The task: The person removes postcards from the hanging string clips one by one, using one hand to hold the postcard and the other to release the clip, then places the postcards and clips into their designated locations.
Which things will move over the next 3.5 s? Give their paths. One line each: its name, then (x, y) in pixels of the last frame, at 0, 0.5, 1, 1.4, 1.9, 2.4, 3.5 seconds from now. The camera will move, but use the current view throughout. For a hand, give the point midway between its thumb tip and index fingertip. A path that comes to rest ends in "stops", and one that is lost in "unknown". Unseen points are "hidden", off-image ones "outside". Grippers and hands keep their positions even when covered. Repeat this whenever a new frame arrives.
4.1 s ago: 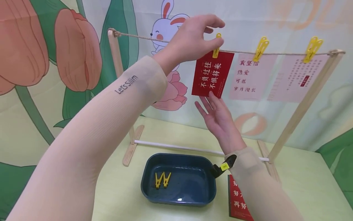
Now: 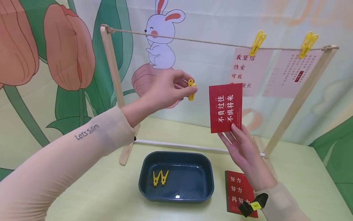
red postcard with two lines of white characters: (226, 108) (230, 117) (233, 128) (235, 141) (238, 155) (236, 170) (236, 187)
yellow clothespin: (191, 90) (189, 114) (184, 137) (182, 152) (178, 163) (175, 170) (172, 177)
left hand: (189, 91) (187, 112) (184, 134) (182, 146) (178, 158) (175, 162) (171, 166)
right hand: (223, 118) (227, 125) (231, 135) (235, 145) (238, 158) (237, 172) (237, 185)

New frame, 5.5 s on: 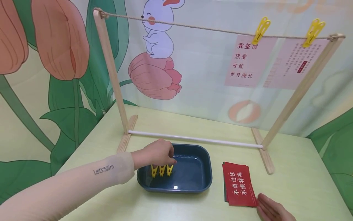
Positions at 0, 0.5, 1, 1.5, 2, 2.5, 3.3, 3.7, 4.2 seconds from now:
left hand: (170, 157) (173, 155) (186, 141) (200, 124) (213, 103) (224, 83) (251, 44) (257, 29) (254, 31)

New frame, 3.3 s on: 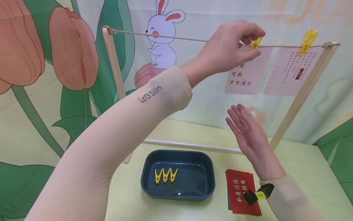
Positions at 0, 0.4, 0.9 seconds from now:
left hand: (248, 54) (252, 39) (250, 41)
right hand: (228, 107) (230, 99) (231, 94)

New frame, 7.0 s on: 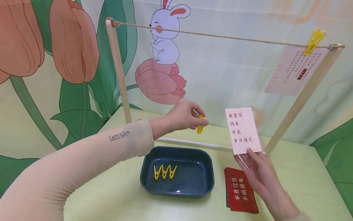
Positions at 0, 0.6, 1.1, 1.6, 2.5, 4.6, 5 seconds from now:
pink postcard with large red characters: (243, 130) (242, 148) (240, 162) (240, 175) (240, 183) (242, 189) (242, 189)
yellow clothespin: (201, 124) (192, 143) (186, 160) (185, 169) (182, 172) stops
left hand: (199, 120) (192, 137) (186, 153) (183, 160) (179, 162) (182, 155) (193, 151)
right hand: (236, 138) (237, 155) (236, 167) (236, 180) (235, 186) (238, 195) (239, 181)

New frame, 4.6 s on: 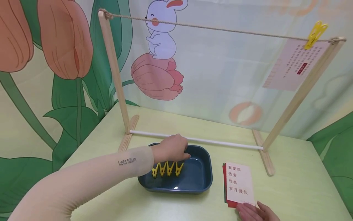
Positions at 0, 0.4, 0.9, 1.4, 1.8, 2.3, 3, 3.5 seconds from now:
left hand: (180, 152) (191, 148) (208, 129) (230, 104) (247, 87) (265, 69) (295, 43) unknown
right hand: (236, 191) (236, 177) (234, 153) (238, 136) (244, 123) (250, 107) (260, 91) unknown

